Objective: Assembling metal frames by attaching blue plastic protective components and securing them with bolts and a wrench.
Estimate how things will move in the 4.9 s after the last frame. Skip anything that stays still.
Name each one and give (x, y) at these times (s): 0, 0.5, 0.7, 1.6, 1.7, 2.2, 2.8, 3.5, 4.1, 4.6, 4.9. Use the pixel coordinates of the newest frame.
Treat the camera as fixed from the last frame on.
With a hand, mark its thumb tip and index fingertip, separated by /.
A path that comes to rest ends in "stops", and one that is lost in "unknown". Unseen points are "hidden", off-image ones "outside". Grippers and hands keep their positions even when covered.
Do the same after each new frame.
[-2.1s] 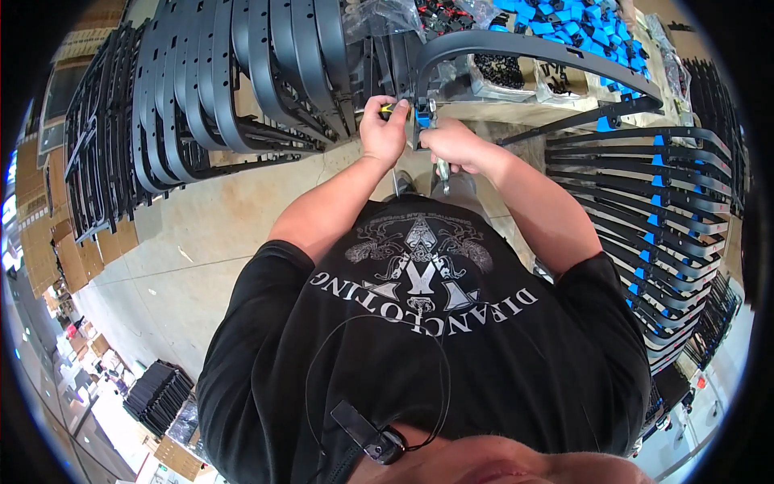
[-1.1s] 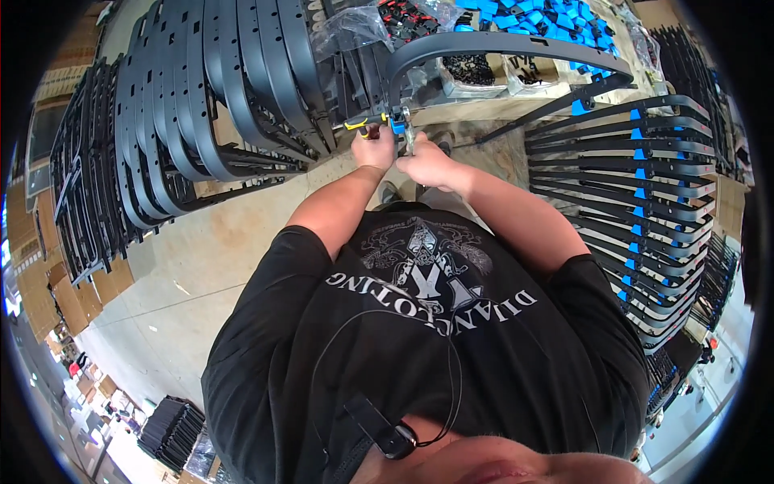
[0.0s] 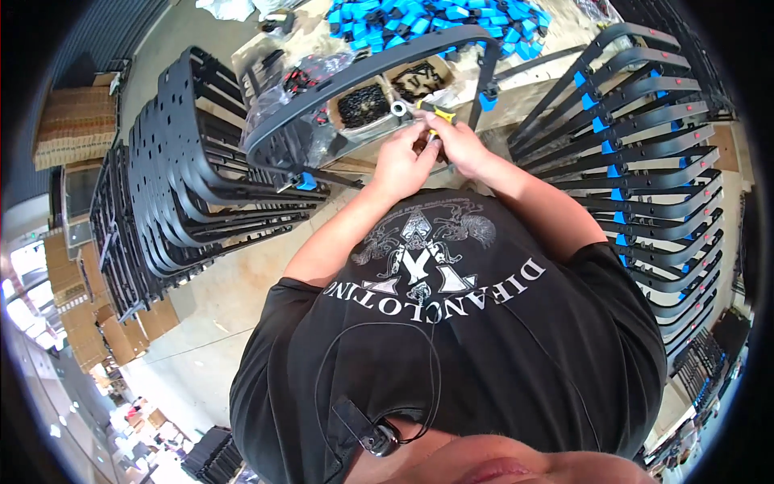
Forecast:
silver ratchet wrench: (423, 125) (441, 124) (458, 130) (479, 119) (476, 121) (479, 135) (488, 130) (493, 141) (486, 134) stops
yellow and black T-handle hex key: (440, 116) (514, 101) (511, 97) (492, 90) (491, 91) (497, 93) (499, 96) (502, 90) stops
left hand: (436, 144)/(433, 135) (454, 104)/(445, 99) (475, 110)/(459, 98) (488, 100)/(490, 104) (486, 99)/(489, 104) (488, 125)/(481, 128) (494, 110)/(498, 119) (496, 126)/(493, 131) (496, 129)/(487, 126) (494, 127)/(481, 127) (493, 125)/(476, 123)
right hand: (430, 117)/(413, 115) (512, 104)/(504, 100) (511, 94)/(516, 98) (508, 73)/(496, 81) (506, 76)/(494, 82) (503, 77)/(506, 98) (505, 84)/(504, 101) (498, 82)/(507, 94) (492, 87)/(507, 97) (495, 104)/(495, 105) (507, 119)/(512, 117)

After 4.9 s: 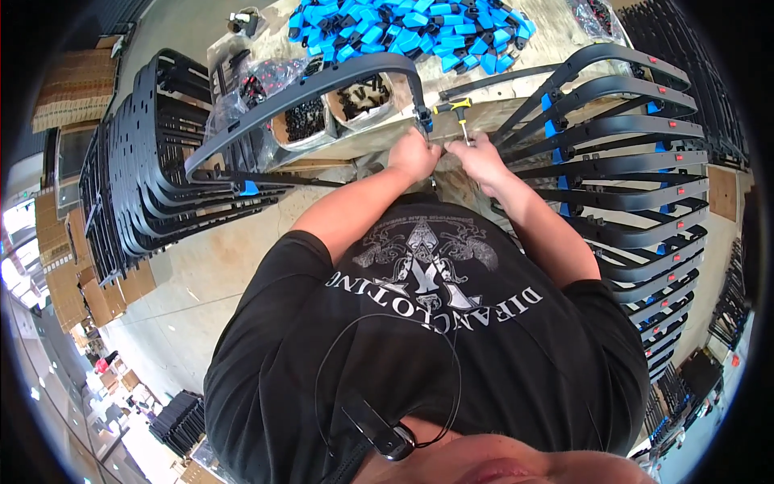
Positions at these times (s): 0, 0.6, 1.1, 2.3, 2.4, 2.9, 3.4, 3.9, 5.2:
silver ratchet wrench: (427, 152) (337, 168) (342, 146) (378, 143) (376, 132) (415, 105) (381, 109) (371, 123) (371, 123)
yellow and black T-handle hex key: (456, 106) (480, 108) (346, 121) (346, 107) (346, 107) hidden hidden hidden hidden
dark U-shaped metal frame with blue fittings: (296, 93) (296, 93) (296, 93) (296, 93) (296, 93) (296, 93) (296, 93) (304, 105) (319, 107)
left hand: (435, 148)/(419, 143) (344, 157)/(345, 161) (341, 171)/(329, 152) (287, 194)/(291, 197) (286, 198)/(290, 201) (295, 218)/(296, 216) (271, 206)/(269, 205) (256, 175)/(248, 180) (265, 186)/(261, 186)
right hand: (450, 144)/(463, 139) (455, 110)/(483, 101) (338, 129)/(350, 114) (372, 149)/(376, 152) (370, 140)/(375, 140) (403, 112)/(420, 104) (366, 120)/(375, 100) (421, 134)/(444, 138) (439, 114)/(459, 116)

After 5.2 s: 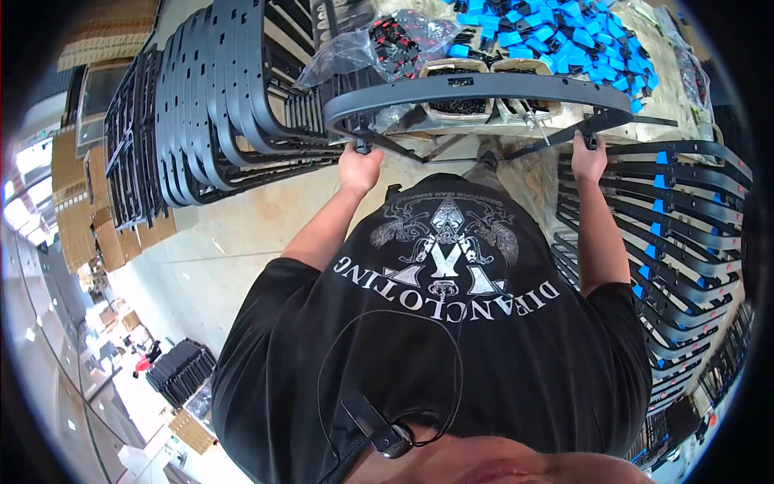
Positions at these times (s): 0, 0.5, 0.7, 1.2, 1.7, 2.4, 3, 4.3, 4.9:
silver ratchet wrench: (536, 122) (536, 122) (536, 122) (536, 122) (536, 122) (536, 122) hidden (457, 150) (450, 186)
yellow and black T-handle hex key: hidden hidden hidden hidden hidden hidden hidden (339, 160) (359, 128)
dark U-shaped metal frame with blue fittings: (478, 85) (472, 83) (474, 78) (479, 76) (486, 77) (471, 76) (481, 64) stops
left hand: (376, 151)/(365, 150) (378, 153)/(363, 147) (372, 144)/(366, 147) (383, 142)/(367, 135) (388, 153)/(375, 135) (385, 147)/(375, 136) (388, 148)/(372, 134) (340, 164)/(335, 163) (347, 135)/(347, 136)
right hand: (578, 130)/(589, 136) (571, 134)/(583, 135) (570, 134)/(579, 136) (571, 136)/(577, 144) (572, 139)/(577, 154) (570, 132)/(584, 133) (505, 92)/(511, 79) (448, 166)/(453, 158) (437, 204)/(449, 208)

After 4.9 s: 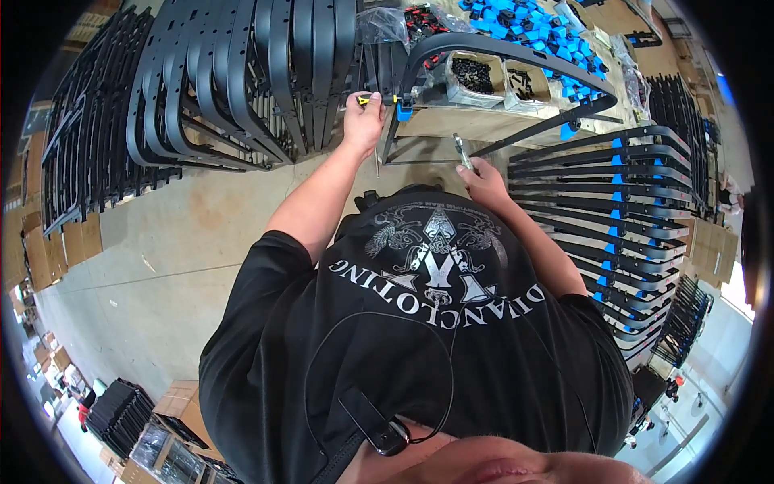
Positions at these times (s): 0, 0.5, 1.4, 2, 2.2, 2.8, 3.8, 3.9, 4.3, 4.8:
silver ratchet wrench: (464, 157) (463, 168) (433, 139) (413, 131) (410, 129) (485, 172) (578, 144) (576, 140) (548, 141) (563, 146)
yellow and black T-handle hex key: (366, 100) (361, 108) (361, 103) (360, 105) (361, 107) (360, 105) (573, 131) (576, 136) (580, 133) (565, 124)
left hand: (379, 93)/(374, 96) (374, 102)/(369, 103) (375, 96)/(369, 106) (374, 96)/(367, 108) (377, 97)/(358, 102) (365, 96)/(364, 110) (562, 135)/(550, 129) (566, 137)/(563, 141) (556, 130)/(545, 122) (571, 136)/(559, 124)
right hand: (460, 169)/(467, 176) (455, 176)/(458, 181) (423, 149)/(425, 153) (401, 139)/(415, 127) (396, 143)/(416, 135) (474, 164)/(474, 168) (580, 134)/(567, 126) (582, 139)/(569, 125) (583, 131)/(574, 132) (576, 119)/(567, 120)

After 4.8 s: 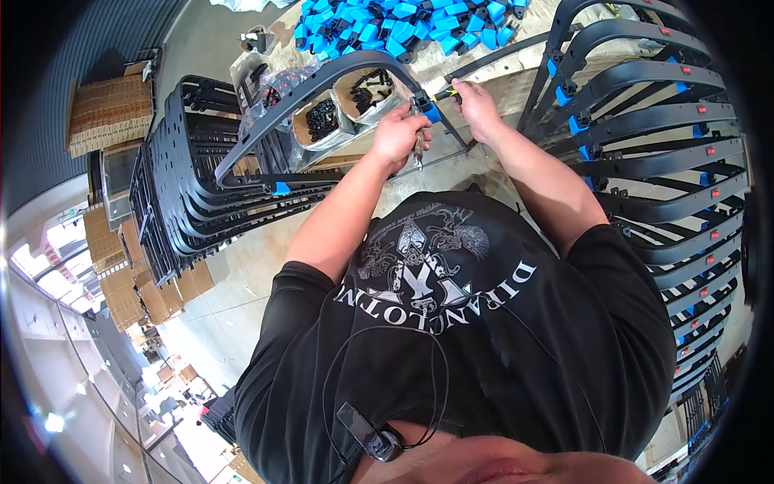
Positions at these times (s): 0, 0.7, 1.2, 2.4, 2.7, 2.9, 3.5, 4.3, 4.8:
silver ratchet wrench: (418, 138) (426, 141) (431, 136) (340, 127) (335, 130) (359, 135) (390, 102) (380, 109) (380, 109)
yellow and black T-handle hex key: (451, 93) (451, 86) (457, 86) (347, 119) (345, 123) (368, 117) (369, 86) stops
dark U-shaped metal frame with blue fittings: (298, 96) (298, 96) (298, 96) (298, 96) (298, 96) (298, 96) (298, 96) (326, 108) (318, 116)
left hand: (426, 119)/(423, 107) (433, 118)/(431, 112) (439, 127)/(431, 131) (347, 149)/(343, 145) (337, 138)/(341, 136) (356, 131)/(364, 131) (312, 192)/(317, 195) (293, 175)/(290, 175) (294, 177)/(287, 179)
right hand: (453, 81)/(449, 88) (447, 79)/(448, 89) (444, 81)/(458, 85) (332, 146)/(336, 138) (321, 146)/(325, 148) (355, 133)/(360, 147) (383, 103)/(405, 97) (443, 113)/(463, 115) (438, 104)/(434, 108)

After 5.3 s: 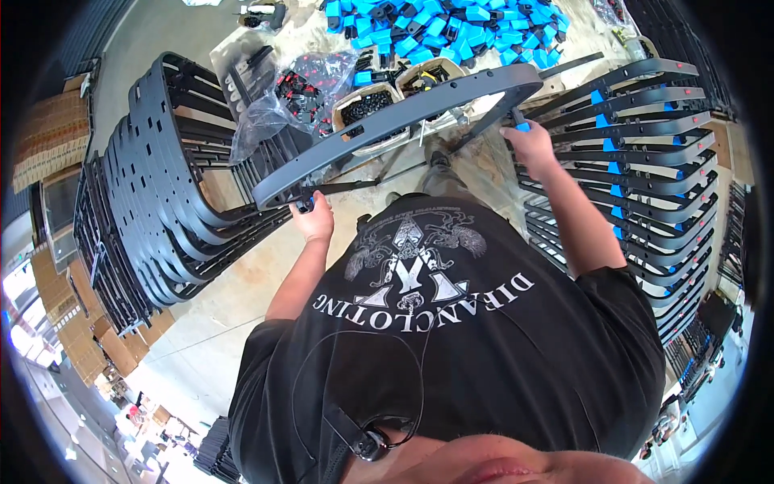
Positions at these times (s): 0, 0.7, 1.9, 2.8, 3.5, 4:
dark U-shaped metal frame with blue fittings: (389, 121) (383, 117) (359, 124) (385, 111) (361, 134) (361, 134)
left hand: (317, 192)/(305, 194) (313, 193)/(302, 196) (327, 215)/(321, 220) (332, 195)/(312, 178) (296, 98)/(294, 86) (296, 72)/(290, 67)
right hand: (500, 130)/(508, 133) (493, 123)/(492, 107) (315, 98)/(318, 90) (322, 92)/(331, 89) (320, 92)/(329, 81) (317, 87)/(326, 76)

